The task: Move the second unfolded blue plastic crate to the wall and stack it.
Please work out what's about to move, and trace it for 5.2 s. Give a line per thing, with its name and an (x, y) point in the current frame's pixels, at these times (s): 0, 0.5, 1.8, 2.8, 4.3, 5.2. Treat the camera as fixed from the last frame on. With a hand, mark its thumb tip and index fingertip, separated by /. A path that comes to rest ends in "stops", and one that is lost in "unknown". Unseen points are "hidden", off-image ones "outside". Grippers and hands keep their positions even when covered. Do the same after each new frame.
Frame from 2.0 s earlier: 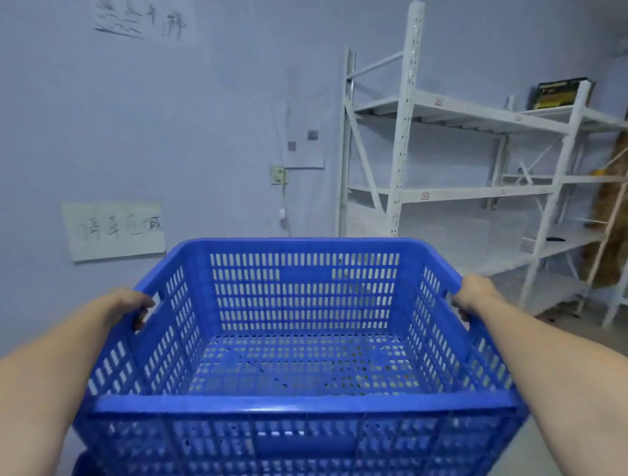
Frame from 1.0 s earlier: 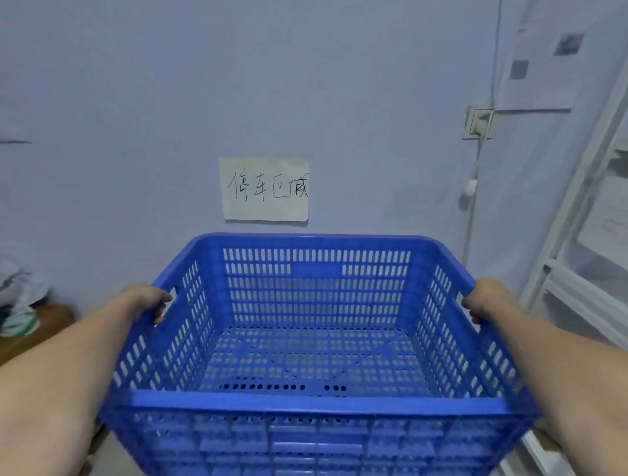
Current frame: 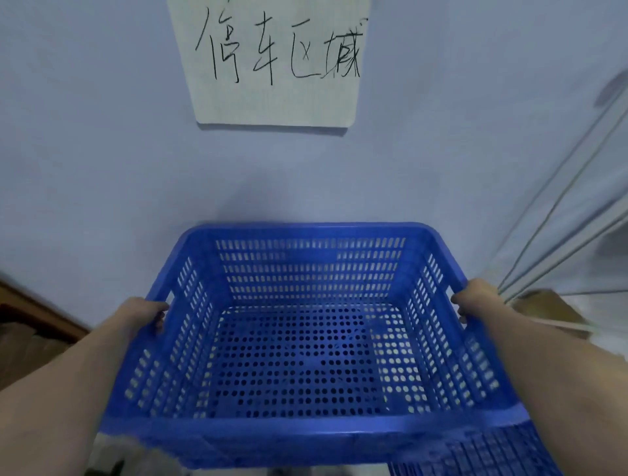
blue perforated plastic crate: (310, 343) (307, 374) (296, 368) (295, 365) (448, 424) (448, 424)
left hand: (161, 312)/(156, 322) (196, 355)/(191, 364) (203, 344)/(184, 343) (182, 368)/(177, 374) (597, 308)/(598, 254) outside
right hand: (459, 301)/(462, 307) (415, 331)/(419, 338) (386, 334)/(395, 331) (400, 347)/(403, 345) outside unknown

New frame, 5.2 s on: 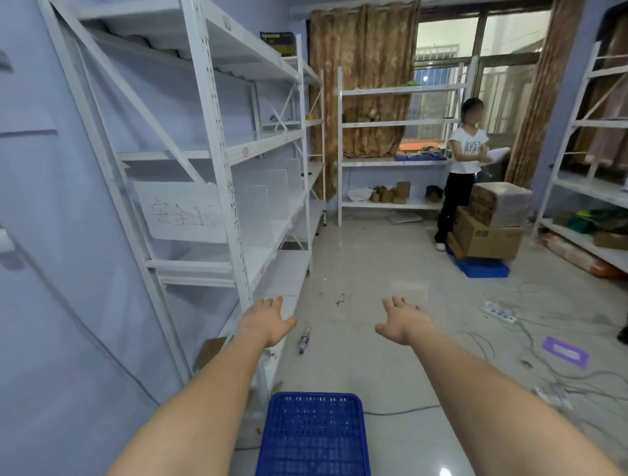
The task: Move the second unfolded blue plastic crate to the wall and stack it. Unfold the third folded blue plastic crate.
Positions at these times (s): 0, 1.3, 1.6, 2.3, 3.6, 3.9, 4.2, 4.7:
blue perforated plastic crate: (313, 438) (313, 438) (315, 458) (323, 447) (349, 446) (353, 456) stops
left hand: (294, 316)/(279, 295) outside outside outside (326, 462)/(328, 471) outside (318, 474)/outside outside
right hand: (377, 323)/(386, 299) outside outside outside (321, 475)/(323, 473) outside outside (399, 474)/outside

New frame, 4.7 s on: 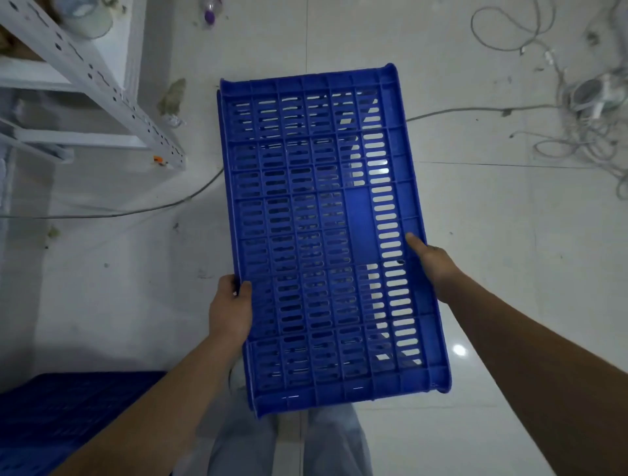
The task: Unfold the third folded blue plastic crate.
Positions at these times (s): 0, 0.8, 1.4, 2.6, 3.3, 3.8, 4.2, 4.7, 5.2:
blue perforated plastic crate: (329, 240) (311, 250) (326, 236) (301, 238) (304, 244) (311, 245) (321, 235) (306, 242) (293, 264)
left hand: (245, 277)/(244, 271) (216, 281)/(221, 274) (283, 246)/(267, 230) (224, 260)/(227, 217) (231, 319)/(229, 276) (250, 327)/(240, 289) (238, 282)/(238, 258) (262, 338)/(255, 318) (280, 375)/(269, 353)
right hand: (403, 232)/(403, 251) (371, 271)/(371, 268) (285, 291)/(275, 298) (414, 266)/(414, 256) (293, 308)/(303, 293) (266, 364)/(272, 327) (304, 358)/(299, 320) (356, 359)/(337, 334) (379, 364)/(352, 338)

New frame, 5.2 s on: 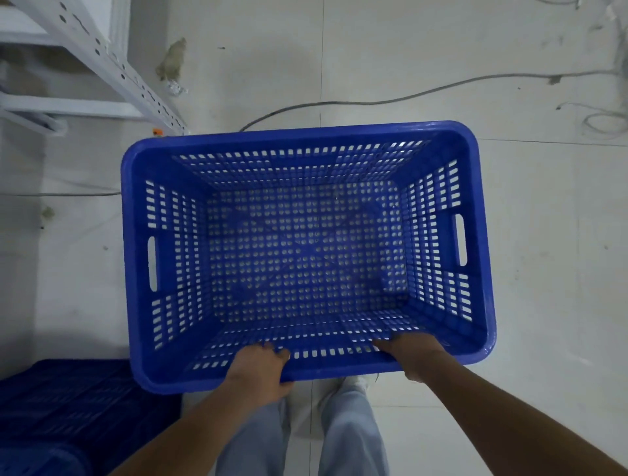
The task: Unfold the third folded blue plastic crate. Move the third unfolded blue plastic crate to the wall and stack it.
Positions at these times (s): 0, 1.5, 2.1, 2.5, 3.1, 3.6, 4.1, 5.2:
blue perforated plastic crate: (308, 253) (301, 336) hidden hidden hidden hidden hidden hidden
left hand: (292, 378)/(280, 352) outside unknown
right hand: (405, 368)/(373, 337) outside unknown

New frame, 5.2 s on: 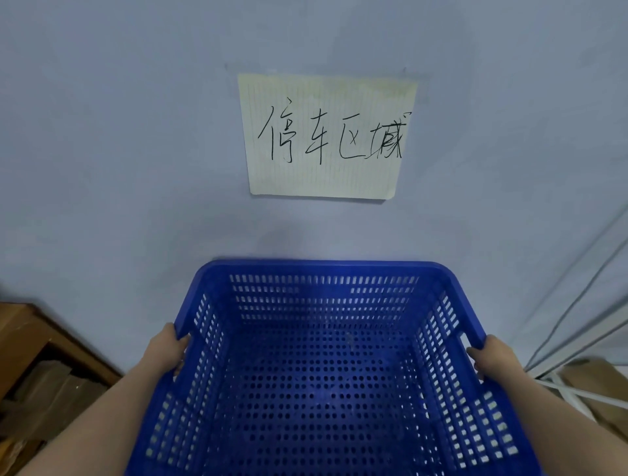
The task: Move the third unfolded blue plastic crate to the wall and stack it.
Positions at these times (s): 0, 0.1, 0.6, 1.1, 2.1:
left hand: (186, 334)/(179, 339) (187, 337)/(179, 341) (191, 324)/(184, 325) (188, 332)/(180, 335) (188, 331)/(180, 336)

